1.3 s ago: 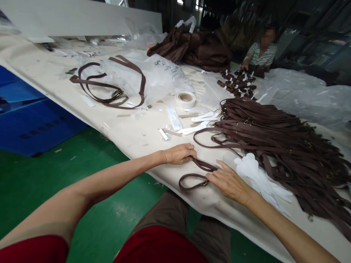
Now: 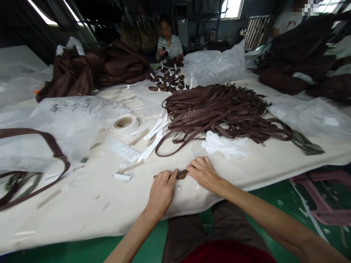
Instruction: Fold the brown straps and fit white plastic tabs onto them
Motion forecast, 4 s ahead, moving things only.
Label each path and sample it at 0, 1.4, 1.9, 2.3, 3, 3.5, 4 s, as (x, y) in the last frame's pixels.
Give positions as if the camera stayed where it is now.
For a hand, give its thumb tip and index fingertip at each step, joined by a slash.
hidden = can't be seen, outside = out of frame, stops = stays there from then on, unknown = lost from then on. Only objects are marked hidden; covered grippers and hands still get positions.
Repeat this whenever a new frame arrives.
brown strap with brass buckle: (181, 175) (183, 168) (183, 169) (167, 151) (184, 143) (206, 150) (201, 163)
white plastic tab: hidden hidden hidden (213, 134) (216, 129) (219, 168) (203, 176)
left hand: (172, 179)/(176, 169) (176, 177)/(175, 175) (175, 177)/(177, 175) (166, 163)/(170, 164) (186, 152)/(187, 155) (201, 161)/(198, 155) (194, 169)/(194, 170)
right hand: (187, 173)/(189, 173) (219, 149)/(220, 149) (216, 147)/(217, 149) (215, 137)/(217, 137) (217, 134)/(219, 139) (201, 157)/(209, 162) (200, 175)/(204, 182)

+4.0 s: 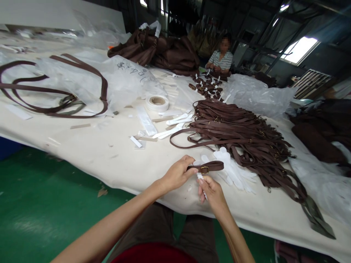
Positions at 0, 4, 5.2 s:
brown strap with brass buckle: (205, 168) (235, 88) hidden
white plastic tab: (201, 180) (229, 87) hidden
left hand: (198, 169)/(196, 170) (177, 166)/(179, 163) unknown
right hand: (200, 178)/(198, 187) (249, 71)/(246, 80) (249, 140)/(244, 136)

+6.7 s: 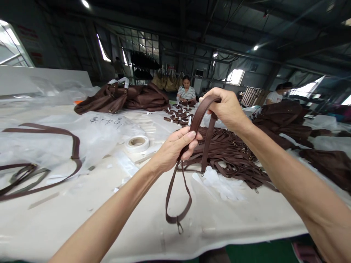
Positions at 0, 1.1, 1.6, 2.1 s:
brown strap with brass buckle: (196, 123) (190, 116) (198, 203) (190, 204)
left hand: (198, 135)/(200, 141) (181, 171)/(185, 173) (162, 197)/(165, 196) (165, 197)/(168, 196)
right hand: (199, 96)/(206, 102) (191, 53)/(197, 75) (236, 218)/(239, 220) (208, 221)/(205, 196)

